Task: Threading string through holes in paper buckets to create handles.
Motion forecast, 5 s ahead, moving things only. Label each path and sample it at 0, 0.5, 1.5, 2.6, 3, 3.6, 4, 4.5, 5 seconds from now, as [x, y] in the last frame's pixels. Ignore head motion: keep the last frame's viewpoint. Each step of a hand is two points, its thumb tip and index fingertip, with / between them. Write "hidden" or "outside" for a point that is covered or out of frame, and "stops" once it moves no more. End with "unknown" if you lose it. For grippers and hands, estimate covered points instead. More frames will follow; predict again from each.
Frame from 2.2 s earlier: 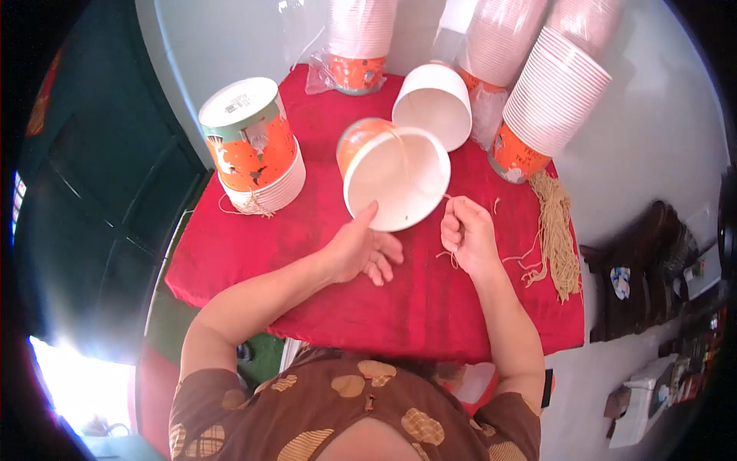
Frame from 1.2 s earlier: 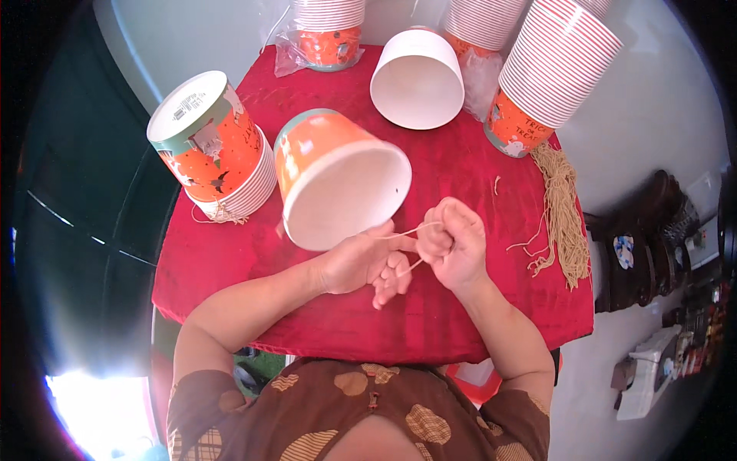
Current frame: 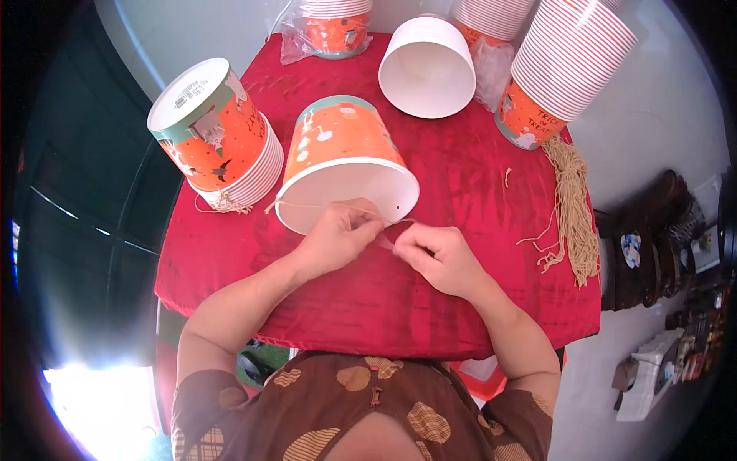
orange Halloween paper bucket: [347, 165] [338, 165] [379, 161] [385, 168] [373, 165] [380, 155] [343, 147] [334, 157] [334, 157]
piece of tan twine: [371, 214] [360, 232] [333, 264] [336, 267] [338, 272] [322, 252] [309, 238] [318, 240] [310, 247]
left hand: [380, 228]/[383, 231] [381, 231]/[370, 210] [382, 239]/[373, 238] [387, 248]/[381, 244] [379, 253]/[380, 248] [377, 227]/[384, 211] [368, 207]/[370, 185] [374, 203]/[370, 200] [360, 196]/[361, 200]
right hand: [401, 255]/[400, 255] [411, 259]/[408, 267] [415, 246]/[422, 251] [410, 242]/[417, 244] [405, 245]/[415, 246] [413, 218]/[407, 229] [389, 206]/[388, 225] [381, 208]/[378, 221] [373, 218]/[370, 220]

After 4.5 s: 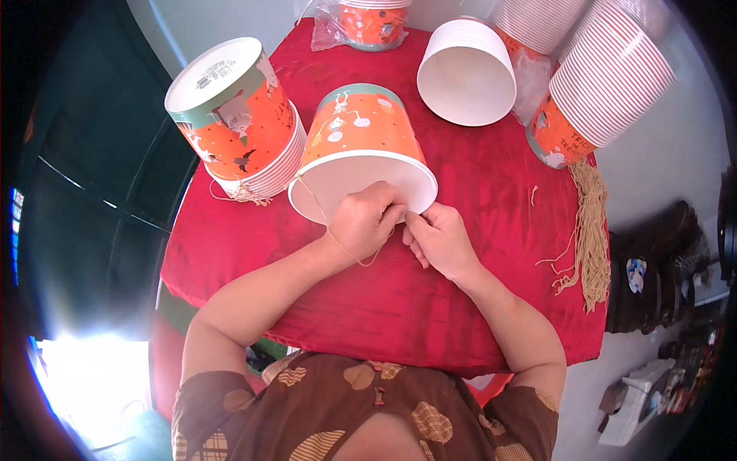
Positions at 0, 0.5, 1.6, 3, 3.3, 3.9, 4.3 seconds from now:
piece of tan twine: [339, 241] [329, 247] [335, 253] [360, 239] [357, 240] [363, 240] [364, 243]
left hand: [401, 208]/[397, 205] [386, 199]/[387, 204] [389, 217]/[387, 220] [396, 230]/[393, 224] [392, 223]/[389, 226] stops
right hand: [407, 214]/[402, 226] [397, 223]/[394, 224] [413, 219]/[412, 216] [408, 233]/[405, 208] [410, 235]/[407, 212] [412, 242]/[420, 235] [412, 239]/[423, 244]

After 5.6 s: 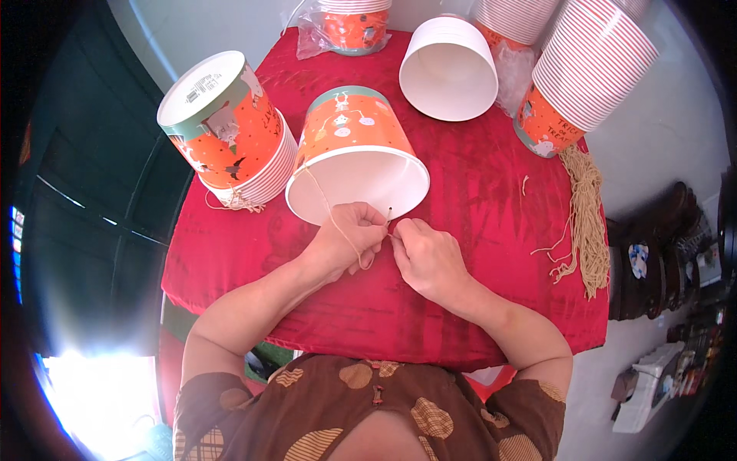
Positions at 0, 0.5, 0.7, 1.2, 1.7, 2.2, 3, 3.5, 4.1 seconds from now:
right hand: [397, 241]/[405, 239] [400, 234]/[405, 230] [397, 229]/[404, 227] [394, 222]/[395, 218] [394, 220]/[396, 218] [394, 223]/[391, 218] [393, 227]/[393, 222] [396, 225]/[395, 221] [397, 223]/[395, 221]

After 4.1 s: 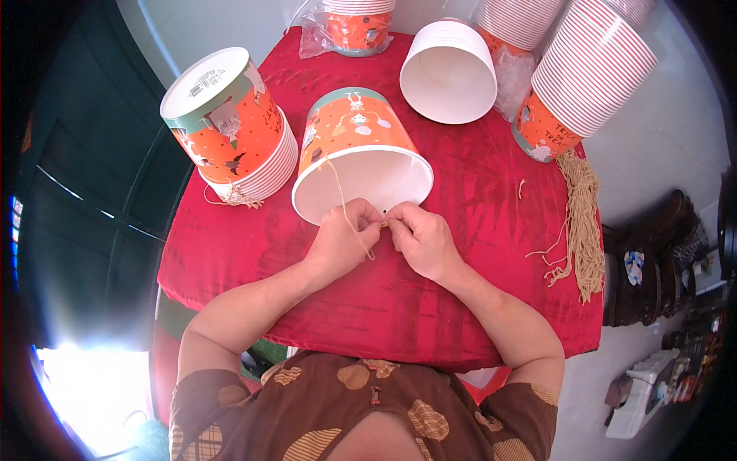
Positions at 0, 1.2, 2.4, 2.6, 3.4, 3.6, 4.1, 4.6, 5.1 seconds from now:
piece of tan twine: [358, 235] [366, 229] [364, 229] [370, 224] [366, 223] [367, 224] [362, 229] stops

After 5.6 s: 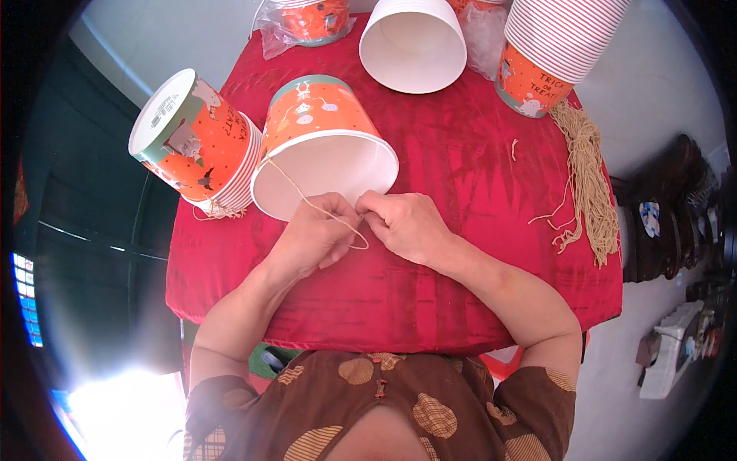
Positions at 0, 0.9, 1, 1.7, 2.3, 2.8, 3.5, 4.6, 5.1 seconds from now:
left hand: [355, 222]/[350, 223] [349, 223]/[345, 224] [349, 223]/[345, 224] [348, 227]/[345, 226] [357, 214]/[358, 225] [354, 220]/[354, 230] [361, 217]/[359, 228] [350, 228]/[362, 227] [352, 234]/[371, 214]
right hand: [369, 214]/[366, 210] [371, 209]/[371, 206] [371, 209]/[370, 206] [373, 207]/[372, 204] [373, 211]/[372, 206] [371, 210]/[370, 207] [373, 211]/[372, 206] [374, 205]/[377, 204] [375, 229]/[389, 233]

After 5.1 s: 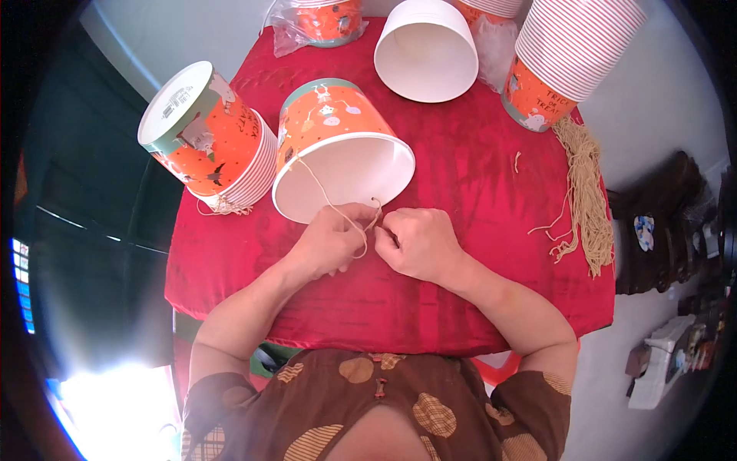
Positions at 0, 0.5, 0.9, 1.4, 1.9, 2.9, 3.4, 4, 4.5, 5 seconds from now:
orange Halloween paper bucket: [340, 150] [343, 151] [340, 153] [344, 152] [343, 154] [347, 156] [338, 153] [336, 152] [362, 153] [371, 157]
piece of tan twine: [358, 227] [373, 224] [383, 223] [381, 230] [375, 237] [380, 245] [377, 233] [359, 202] [410, 137] [407, 131]
left hand: [359, 237]/[378, 218] [375, 238]/[393, 209] [382, 212]/[387, 212] [388, 218]/[396, 209] [391, 219]/[395, 211] [388, 219]/[387, 219] [385, 209]/[383, 208] [392, 203]/[391, 202] [391, 211]/[382, 210] [388, 201]/[395, 181]
right hand: [382, 232]/[396, 237] [386, 218]/[385, 235] [400, 218]/[400, 230] [403, 221]/[406, 225] [407, 223]/[408, 225] [410, 230]/[413, 231] [411, 222]/[411, 225] [403, 227]/[407, 218] [440, 171]/[448, 180] [415, 107]/[413, 120]

